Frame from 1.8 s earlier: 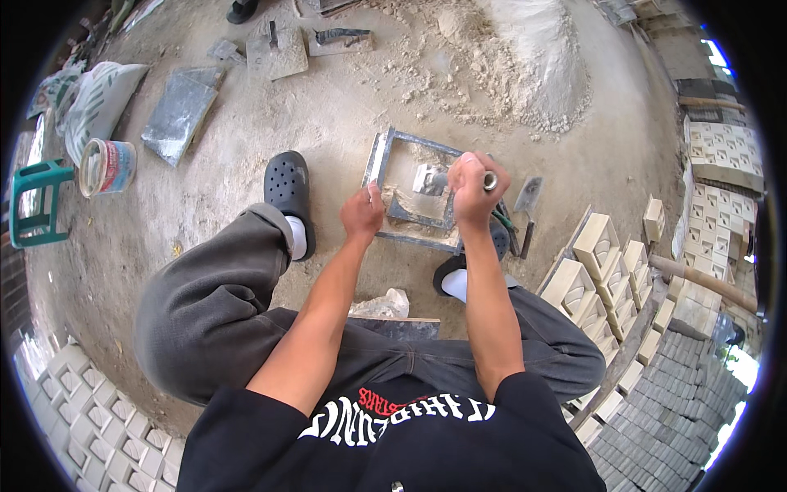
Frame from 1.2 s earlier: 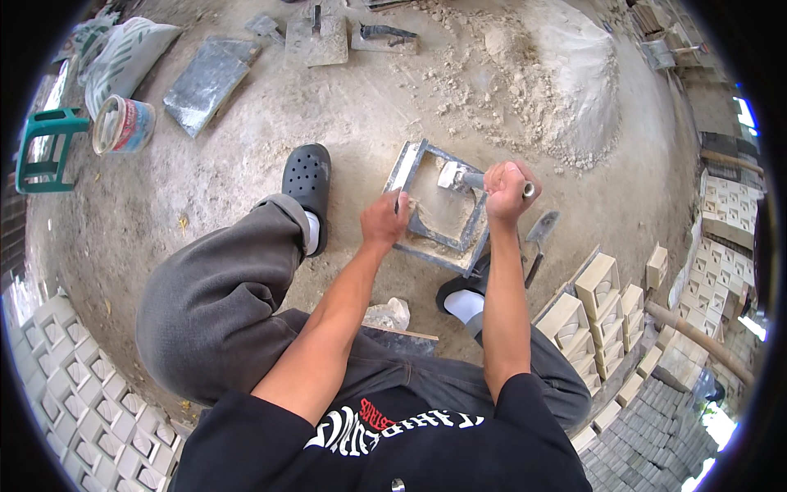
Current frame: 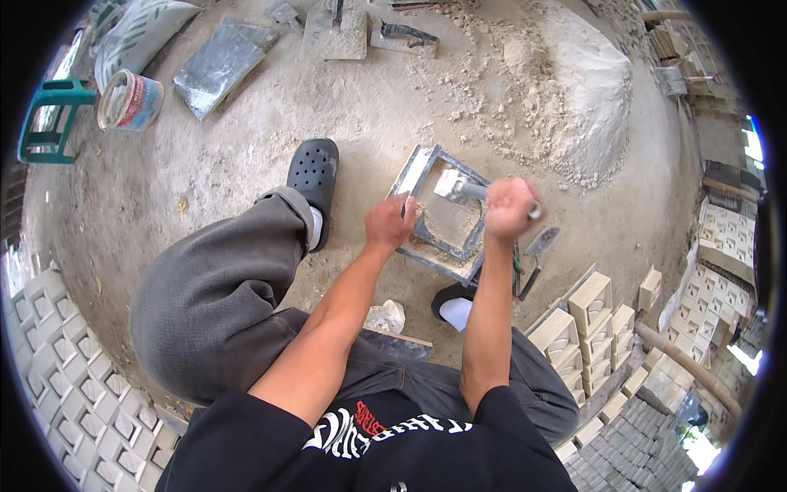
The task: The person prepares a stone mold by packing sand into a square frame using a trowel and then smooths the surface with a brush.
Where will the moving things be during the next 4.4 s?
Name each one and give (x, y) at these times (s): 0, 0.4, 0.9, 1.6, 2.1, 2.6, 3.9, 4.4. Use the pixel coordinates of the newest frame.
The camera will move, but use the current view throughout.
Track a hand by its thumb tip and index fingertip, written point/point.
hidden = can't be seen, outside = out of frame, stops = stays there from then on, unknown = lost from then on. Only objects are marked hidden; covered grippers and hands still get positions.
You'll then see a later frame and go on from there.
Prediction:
grey metal tamping hammer: (475, 192) (472, 185) (482, 184) (465, 172) (468, 177) (492, 190) (497, 203) (483, 186)
left hand: (411, 199)/(407, 196) (411, 199)/(408, 194) (410, 199)/(407, 194) (409, 200)/(407, 195) (407, 199)/(405, 194) (407, 198)/(404, 193) (422, 172)/(416, 147) (413, 169)/(409, 177)
right hand: (520, 179)/(509, 202) (511, 170)/(501, 192) (530, 174)/(518, 199) (500, 158)/(490, 179) (506, 164)/(493, 183) (542, 189)/(527, 209) (532, 195)/(518, 215) (530, 177)/(520, 198)

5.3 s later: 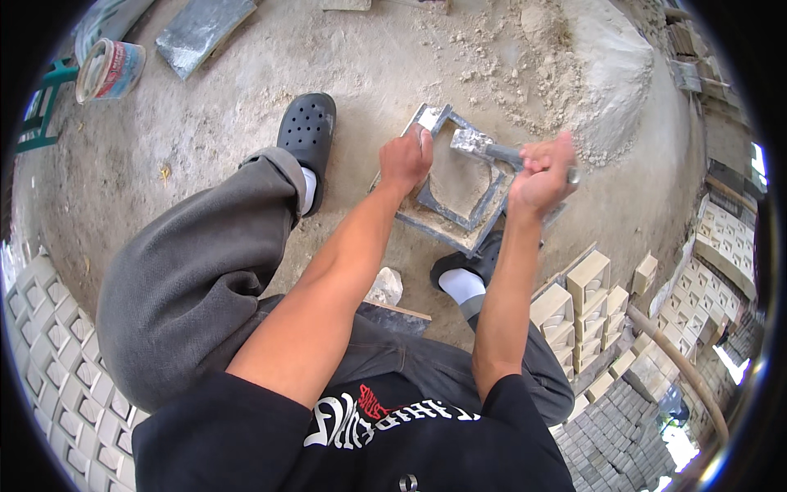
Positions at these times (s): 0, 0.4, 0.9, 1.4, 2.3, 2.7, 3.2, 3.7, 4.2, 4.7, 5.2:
grey metal tamping hammer: (502, 154) (510, 159) (503, 160) (499, 150) (479, 138) (479, 136) (487, 141) (496, 149) (510, 160) (510, 162) (494, 169)
right hand: (565, 138)/(548, 165) (570, 138)/(557, 167) (556, 150)/(543, 174) (542, 133)/(528, 158) (531, 130)/(521, 158) (528, 117)/(516, 144) (540, 133)/(526, 156) (550, 144)/(541, 172) (554, 149)/(543, 174) (550, 157)/(541, 184) (539, 169)/(529, 197)

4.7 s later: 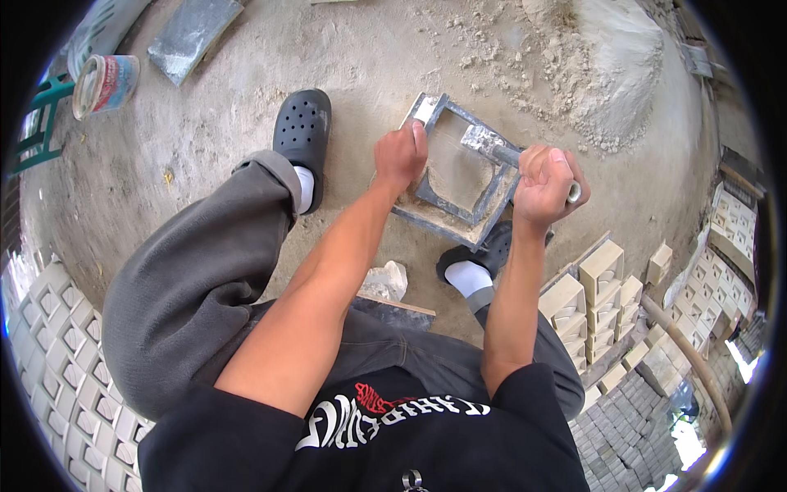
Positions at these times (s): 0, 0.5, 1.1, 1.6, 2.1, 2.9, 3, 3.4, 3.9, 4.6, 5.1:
grey metal tamping hammer: (508, 155) (490, 163) (467, 181) (470, 197) (468, 205) (487, 222) (486, 221) (484, 221) (497, 216) (496, 213) (499, 225)
left hand: (417, 127)/(418, 132) (411, 126)/(412, 131) (396, 163)/(400, 167) stops
right hand: (552, 149)/(543, 179) (539, 163)/(529, 193) (512, 170)/(502, 200) (531, 188)/(507, 212) (533, 197)/(510, 221) (533, 229)/(523, 253) (530, 222)/(519, 245) (544, 215)/(522, 240) (572, 230)/(539, 237) (568, 216)/(539, 237) (552, 232)/(535, 252)

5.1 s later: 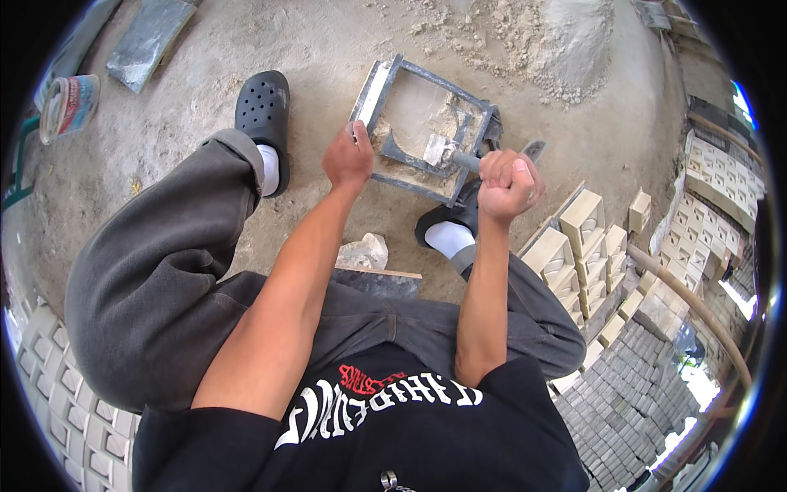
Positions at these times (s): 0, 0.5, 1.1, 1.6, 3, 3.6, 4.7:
grey metal tamping hammer: (469, 161) (465, 158) (468, 159) (468, 150) (474, 132) (473, 124) (468, 113)
right hand: (524, 159)/(511, 184) (512, 150)/(502, 175) (517, 160)/(506, 181) (520, 149)/(507, 172) (534, 131)/(522, 154) (526, 122)/(513, 145) (523, 109)/(514, 133)

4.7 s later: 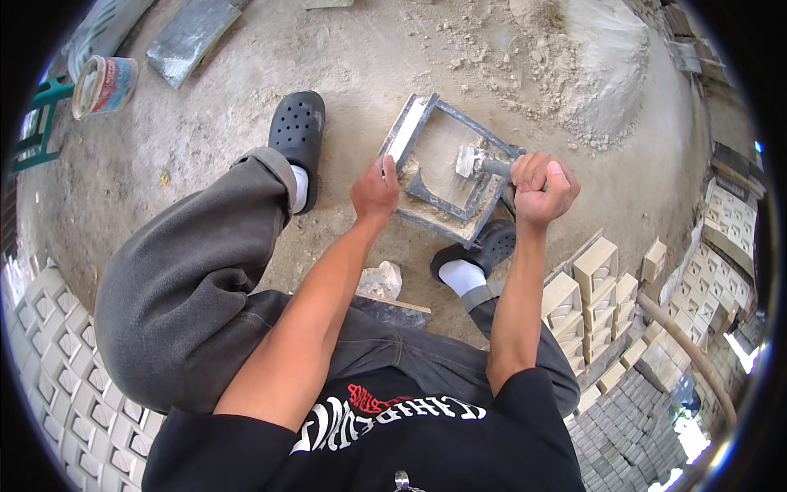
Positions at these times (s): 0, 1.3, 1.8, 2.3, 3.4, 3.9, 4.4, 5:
grey metal tamping hammer: (497, 167) (495, 198) (497, 180) (491, 188) (476, 175) (463, 173) (456, 162) (560, 217)
left hand: (389, 161)/(388, 166) (392, 153)/(388, 161) (393, 158)/(390, 165) (392, 157)/(388, 167) (394, 158)/(391, 167) (393, 157)/(394, 165) (392, 162)/(393, 169) (442, 161)/(441, 126)
right hand: (550, 170)/(538, 192) (544, 207)/(530, 226) (556, 177)/(544, 201) (549, 193)/(537, 212) (536, 181)/(523, 202) (526, 177)/(514, 198) (520, 160)/(504, 185) (615, 238)/(597, 248)

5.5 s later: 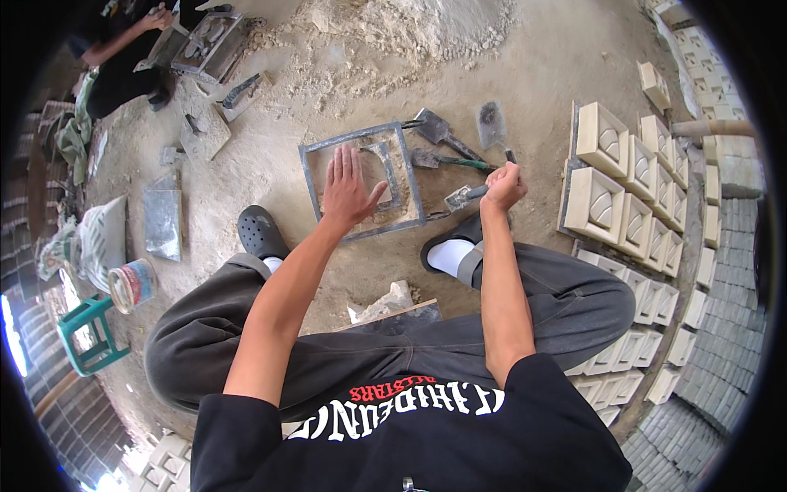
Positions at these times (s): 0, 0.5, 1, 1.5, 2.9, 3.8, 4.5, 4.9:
grey metal tamping hammer: (475, 193) (478, 203) (452, 189) stops
small green-handled hammer: (448, 161) (448, 161) (448, 161) (441, 159) (394, 140) (346, 122) (330, 126) (337, 129)
left hand: (386, 185)/(356, 152) (345, 195)/(316, 171) (319, 192)/(316, 194) (322, 196)/(318, 197) (327, 190)/(317, 197) stops
right hand: (510, 161)/(505, 178) (477, 192)/(469, 198) (466, 157)/(470, 153) (473, 170)/(474, 159) (480, 119)/(474, 158) (433, 108)/(427, 148) (437, 108)/(429, 149) (437, 117)/(429, 156)

